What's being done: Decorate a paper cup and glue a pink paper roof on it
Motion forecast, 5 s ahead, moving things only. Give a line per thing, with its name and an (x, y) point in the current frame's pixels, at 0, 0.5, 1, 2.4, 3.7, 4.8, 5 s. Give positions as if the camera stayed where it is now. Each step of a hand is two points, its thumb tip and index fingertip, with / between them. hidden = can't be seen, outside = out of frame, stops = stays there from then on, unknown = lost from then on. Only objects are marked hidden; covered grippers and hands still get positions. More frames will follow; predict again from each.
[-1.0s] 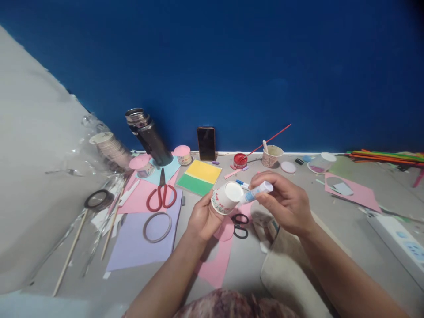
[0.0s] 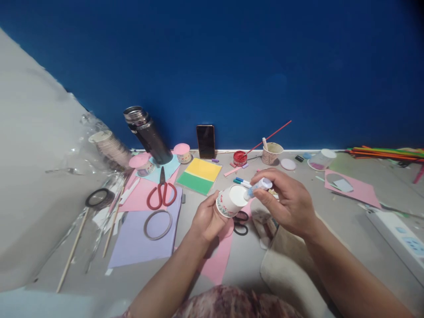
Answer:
decorated white paper cup: (232, 201) (232, 199) (231, 200) (230, 200) (233, 199) (234, 192) (237, 191)
left hand: (221, 188)/(230, 183) (217, 186)/(223, 185) (217, 188)/(225, 183) (217, 188)/(225, 185) (220, 187)/(221, 190) (225, 180)/(225, 182) (212, 188)/(209, 187)
right hand: (257, 187)/(253, 185) (251, 184)/(253, 183) (262, 184)/(259, 180) (260, 188)/(260, 182) (254, 189)/(253, 187) (249, 196)/(243, 183) (248, 194)/(245, 180)

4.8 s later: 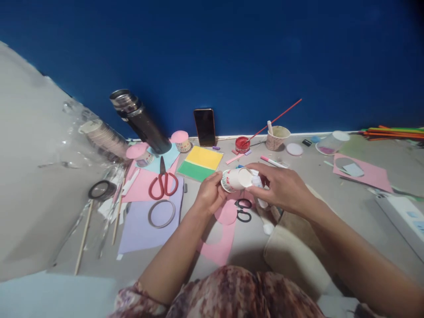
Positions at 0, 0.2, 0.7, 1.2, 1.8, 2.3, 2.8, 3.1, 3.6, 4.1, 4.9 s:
white and blue glue tube: (256, 180) (260, 181) (257, 183) (271, 188) (257, 202) (237, 218) (239, 216) (244, 210) (245, 209) (241, 213) (244, 208)
shallow pink paper cone: (227, 213) (227, 213) (230, 213) (219, 205) (227, 220) (227, 218) (233, 214) (235, 215) (237, 214) stops
left hand: (227, 167)/(226, 170) (212, 177)/(209, 176) (238, 228)/(234, 196) (222, 205)/(213, 186) (213, 197)/(232, 198) (224, 203)/(233, 199) (228, 206)/(238, 210) (231, 212)/(238, 216) (231, 209)/(237, 217) (228, 205)/(234, 200) (227, 208)/(228, 199)
right hand: (252, 184)/(245, 170) (250, 182)/(247, 167) (248, 183)/(247, 166) (270, 175)/(264, 183) (254, 203)/(252, 198) (232, 227)/(231, 213) (236, 223)/(232, 211) (239, 216)/(237, 206) (241, 213)/(237, 204) (239, 218)/(231, 208) (241, 213)/(236, 205)

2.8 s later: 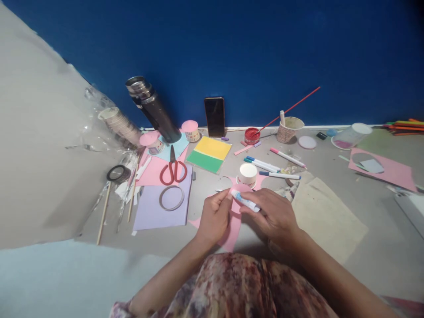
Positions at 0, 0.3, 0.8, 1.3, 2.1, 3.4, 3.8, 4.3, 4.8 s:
white and blue glue tube: (246, 202) (251, 197) (252, 197) (248, 200) (251, 196) (249, 193) (240, 193) (239, 194) (244, 196)
left hand: (235, 193)/(245, 198) (238, 199)/(245, 204) (238, 196)/(244, 204) (236, 192)/(241, 189) (235, 195)/(235, 187) (234, 194)/(236, 186) (234, 188)/(238, 197) (235, 189)/(240, 187) unknown
right hand: (242, 209)/(239, 198) (246, 202)/(244, 193) (248, 200)/(244, 191) (245, 204)/(239, 195) (248, 200)/(244, 192) (248, 199)/(243, 191) (246, 202)/(236, 196) (246, 202)/(237, 198) (247, 201)/(239, 195)

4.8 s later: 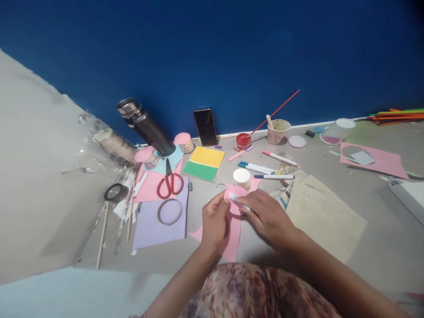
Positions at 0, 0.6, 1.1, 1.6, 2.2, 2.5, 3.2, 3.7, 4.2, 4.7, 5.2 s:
decorated white paper cup: (242, 180) (242, 180) (242, 180) (242, 180) (242, 180) (242, 180) (242, 180) (242, 180) (250, 186) (248, 185) (242, 183)
white and blue glue tube: (239, 202) (238, 201) (239, 202) (252, 196) (261, 191) (260, 191) (273, 183) (277, 181) (277, 181) (300, 157) (319, 159)
shallow pink paper cone: (234, 201) (234, 201) (234, 204) (231, 203) (221, 198) (215, 193) (241, 162) (248, 176) (250, 178) (246, 179) (239, 178)
right hand: (242, 207)/(234, 202) (242, 208)/(234, 202) (242, 207)/(236, 201) (248, 196)/(247, 195) (264, 180)/(260, 188) (262, 180)/(258, 187) (274, 172)/(270, 182) (278, 171)/(272, 180) (278, 170)/(272, 179) (314, 154)/(304, 159) (324, 161)/(323, 162)

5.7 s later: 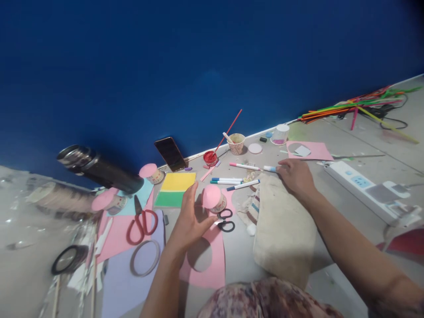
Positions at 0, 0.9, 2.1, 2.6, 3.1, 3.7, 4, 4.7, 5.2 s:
decorated white paper cup: (217, 201) (219, 202) (204, 198) (204, 197) (206, 196) (205, 198) stops
shallow pink paper cone: (211, 196) (213, 197) (193, 201) (198, 204) (202, 206) stops
left hand: (213, 214)/(198, 182) (220, 200)/(217, 183) (178, 192)/(197, 184) (184, 192)/(200, 187) (191, 194)/(208, 190) (190, 194)/(205, 189) (192, 195)/(206, 192) (189, 197)/(209, 188) (189, 197)/(209, 188)
right hand: (277, 168)/(276, 167) (231, 197)/(231, 199) (217, 199)/(214, 206) (216, 198)/(214, 204) (212, 201)/(210, 208) (212, 205)/(210, 208) (212, 205)/(209, 208) (212, 207)/(208, 209) (211, 210)/(208, 212)

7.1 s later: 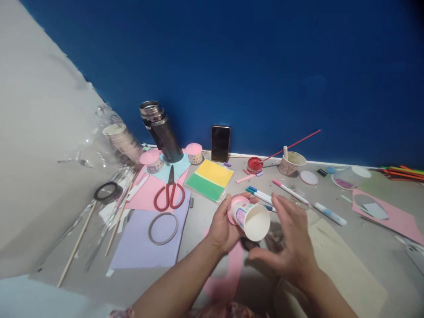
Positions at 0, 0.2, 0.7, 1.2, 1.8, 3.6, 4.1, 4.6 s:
decorated white paper cup: (252, 220) (252, 221) (252, 222) (253, 221) (256, 211) (269, 220) (262, 242) hidden
shallow pink paper cone: (236, 208) (236, 209) (240, 208) (241, 206) (240, 206) (270, 200) (268, 223) (269, 220)
left hand: (231, 191)/(249, 195) (232, 192)/(250, 196) (237, 197)/(248, 196) (240, 198)/(249, 196) (223, 187)/(244, 189) (260, 224)/(251, 193) (252, 214)/(249, 220) (249, 212)/(248, 214)
right hand: (250, 253)/(271, 199) (245, 247)/(259, 201) (248, 235)/(260, 207) (247, 236)/(261, 206) (255, 224)/(265, 201) (279, 198)/(258, 209) (272, 207)/(248, 217) (274, 209)/(248, 220)

